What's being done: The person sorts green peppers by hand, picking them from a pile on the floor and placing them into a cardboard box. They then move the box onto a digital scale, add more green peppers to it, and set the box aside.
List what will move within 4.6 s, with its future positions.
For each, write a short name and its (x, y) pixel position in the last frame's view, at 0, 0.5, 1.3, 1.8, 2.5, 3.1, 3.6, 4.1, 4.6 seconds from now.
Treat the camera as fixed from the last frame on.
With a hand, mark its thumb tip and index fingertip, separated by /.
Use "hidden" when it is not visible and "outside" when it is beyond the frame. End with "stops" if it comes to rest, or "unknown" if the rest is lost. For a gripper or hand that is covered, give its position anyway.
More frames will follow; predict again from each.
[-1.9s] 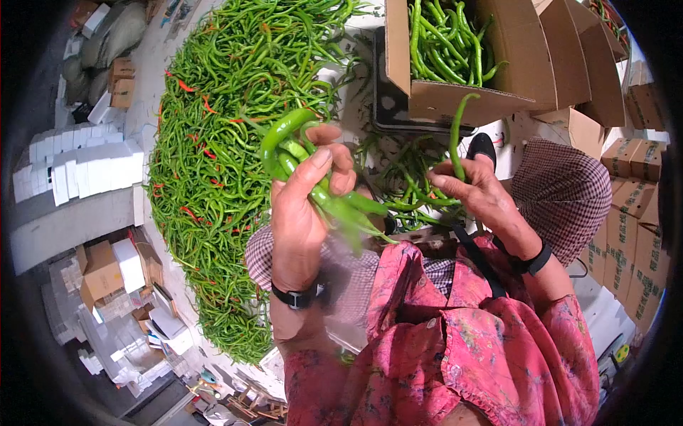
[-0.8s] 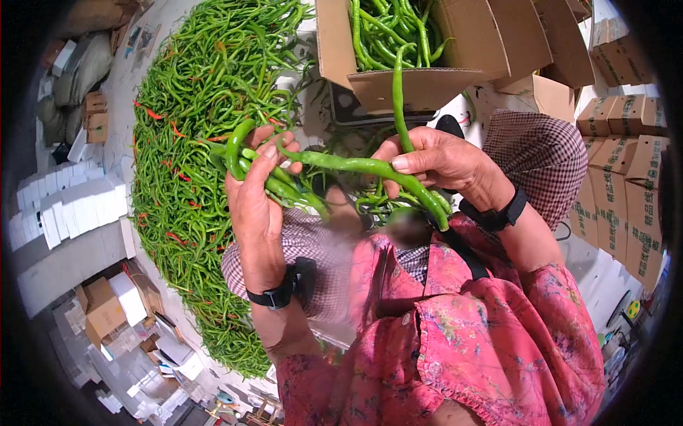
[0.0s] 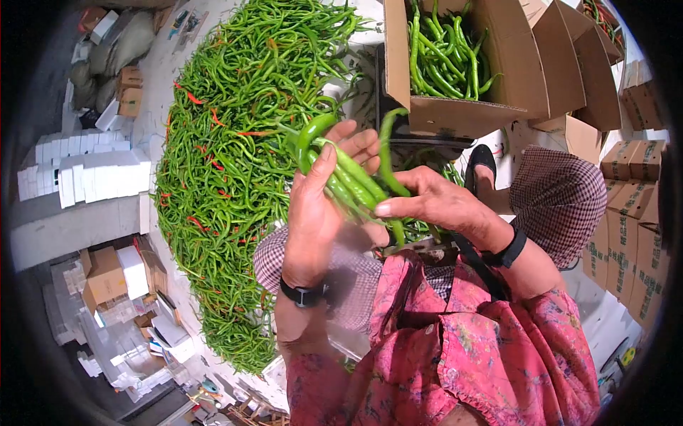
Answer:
bunch of green peppers: (344, 176) (362, 179) (419, 176) (409, 143) (429, 150) (493, 121) (412, 154) (397, 189) (404, 197)
left hand: (324, 141)/(347, 122) (344, 151)/(347, 136) (316, 140)/(331, 122) (378, 167)/(375, 142) (410, 180)/(407, 164) (399, 201)/(401, 180) (433, 151)/(421, 132) (373, 161)/(382, 148) (406, 174)/(402, 147)
right hand: (378, 216)/(363, 207) (420, 180)/(413, 183) (434, 209)/(416, 201) (441, 187)/(433, 183) (424, 174)/(413, 157) (505, 129)/(479, 122) (438, 198)/(434, 155) (495, 214)/(478, 214) (474, 225)/(458, 224)

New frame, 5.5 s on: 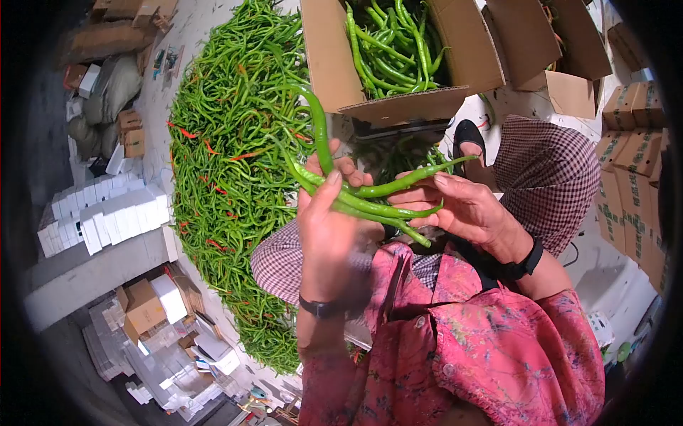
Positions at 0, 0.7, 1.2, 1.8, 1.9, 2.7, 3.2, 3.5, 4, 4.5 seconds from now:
bunch of green peppers: (354, 194) (345, 165) (339, 36) hidden hidden hidden hidden hidden hidden hidden
bunch of green peppers: hidden hidden hidden hidden hidden hidden hidden (346, 156) (368, 164) (358, 153)
left hand: (336, 175)/(334, 143) (322, 136)/(323, 114) outside/(320, 5) (245, 215)/(244, 208) (282, 238)/(279, 232) (320, 202)/(312, 195) (335, 191)/(327, 187) (320, 188)/(311, 188) (321, 176)/(310, 174) (335, 182)/(331, 171)
right hand: (440, 171)/(399, 181) (434, 191)/(430, 194) (440, 162)/(431, 161) (408, 174)/(404, 175) (393, 178)/(388, 180) (377, 186)/(379, 189) (333, 171)/(333, 177) (341, 174)/(343, 175) (359, 190)/(364, 187) (355, 168)/(354, 166)

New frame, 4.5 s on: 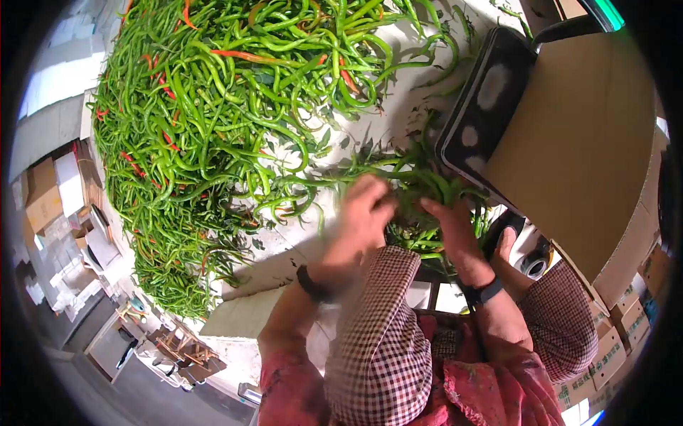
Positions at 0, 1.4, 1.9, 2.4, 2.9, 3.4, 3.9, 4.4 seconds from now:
bunch of green peppers: (443, 189) (458, 244) (446, 209) (431, 200) (460, 221) (455, 231) (466, 261) (455, 250)
left hand: (389, 207)/(392, 188) (414, 162)/(413, 153) (397, 197)/(396, 187) (311, 178)/(317, 163) (328, 203)/(329, 195) (331, 203)/(332, 195) (308, 187)/(309, 176) (309, 207)/(300, 202)
right hand: (427, 206)/(423, 197) (460, 260)/(500, 228) (452, 229)/(451, 212) (437, 212)/(432, 186) (458, 240)/(457, 220) (468, 263)/(465, 245) (477, 272)/(482, 252) (472, 259)/(465, 251)

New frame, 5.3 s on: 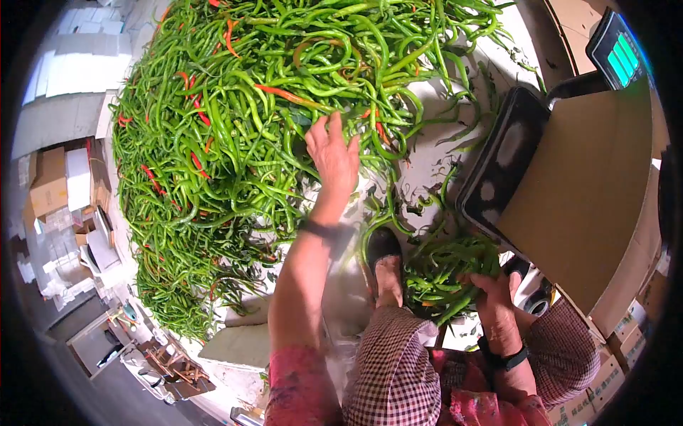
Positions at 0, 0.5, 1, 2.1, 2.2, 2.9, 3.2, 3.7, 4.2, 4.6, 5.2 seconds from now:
bunch of green peppers: (470, 266) (480, 271) (484, 289) (493, 300) (494, 301) (512, 326) (522, 360) (532, 397) (533, 386) (524, 368) (513, 393)
left hand: (353, 139)/(340, 117) (352, 141)/(359, 125) (283, 225)/(269, 210) (373, 207)/(377, 197) (378, 208)/(382, 200) (395, 287)/(409, 261) (435, 402)/(443, 367) outside/(495, 425) (502, 409)/(509, 406) (519, 385)/(515, 353) (495, 415)/(514, 384)
right hand: (477, 277)/(475, 255) (479, 290)/(488, 269) (481, 311)/(483, 289) (496, 312)/(496, 295) (495, 314)/(493, 298) (514, 344)/(511, 319) (528, 366)/(528, 330) (555, 388)/(555, 364) (547, 375)/(549, 349) (500, 393)/(520, 379) (534, 399)/(533, 391)

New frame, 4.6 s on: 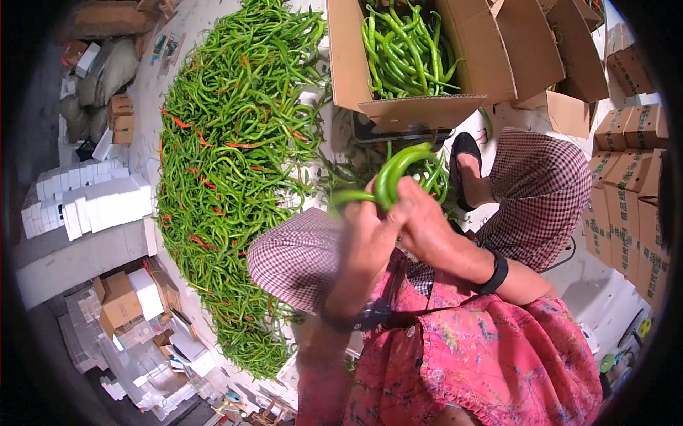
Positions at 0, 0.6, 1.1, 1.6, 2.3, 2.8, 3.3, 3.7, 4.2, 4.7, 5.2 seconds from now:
bunch of green peppers: (390, 181) (350, 190) (354, 213) (370, 215) (334, 205) (358, 230) (403, 235) (412, 217) (414, 208) (429, 182) (501, 21)
left hand: (403, 198)/(389, 180) (321, 203)/(332, 179) (320, 235)/(333, 196) (338, 240)/(330, 194) (324, 220)/(322, 203) (364, 239)/(345, 222) (422, 285)/(414, 260) (285, 273)/(298, 257) (240, 248)/(265, 237) (311, 241)/(297, 234) (334, 216)/(329, 165)
right hand: (391, 216)/(389, 190) (446, 205)/(440, 200) (423, 217)/(404, 213) (423, 226)/(412, 205) (455, 198)/(455, 171) (400, 255)/(379, 236) (417, 253)/(392, 241) (427, 238)/(408, 218) (426, 225)/(415, 204) (419, 229)/(420, 201) (509, 98)/(492, 33)

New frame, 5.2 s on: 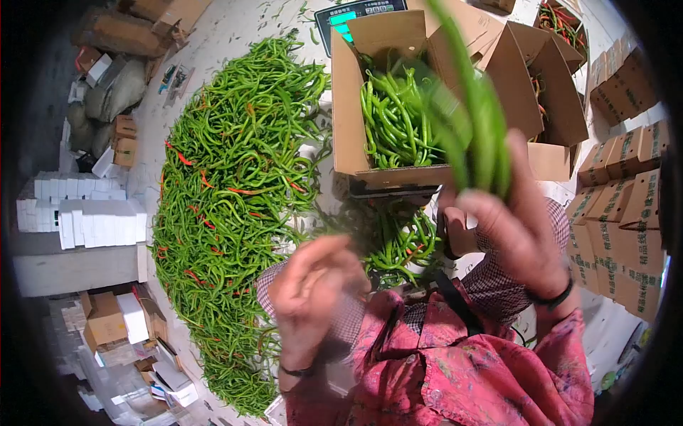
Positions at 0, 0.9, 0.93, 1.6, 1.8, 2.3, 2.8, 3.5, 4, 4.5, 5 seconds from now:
handful of green and red peppers: hidden hidden hidden (260, 191) (260, 191) (255, 185) (254, 185) (260, 200) (274, 199) (265, 192) (222, 209)
left hand: (338, 273)/(335, 234) (311, 257)/(312, 254) (313, 257)/(313, 254) (267, 208)/(264, 210) (266, 198)/(263, 207) (262, 181)/(253, 202) (255, 180)/(256, 190) (272, 207)/(270, 210) (289, 200)/(284, 205) (281, 199)/(279, 200) (233, 235)/(236, 230)
right hand: (468, 193)/(464, 136) (452, 162)/(444, 141) (449, 153)/(441, 136) (356, 254)/(360, 252) (351, 238)/(352, 241) (355, 235)/(358, 238) (354, 235)/(358, 239) (352, 232)/(353, 235) (350, 233)/(354, 238) (344, 233)/(345, 238) (348, 235)/(346, 238)

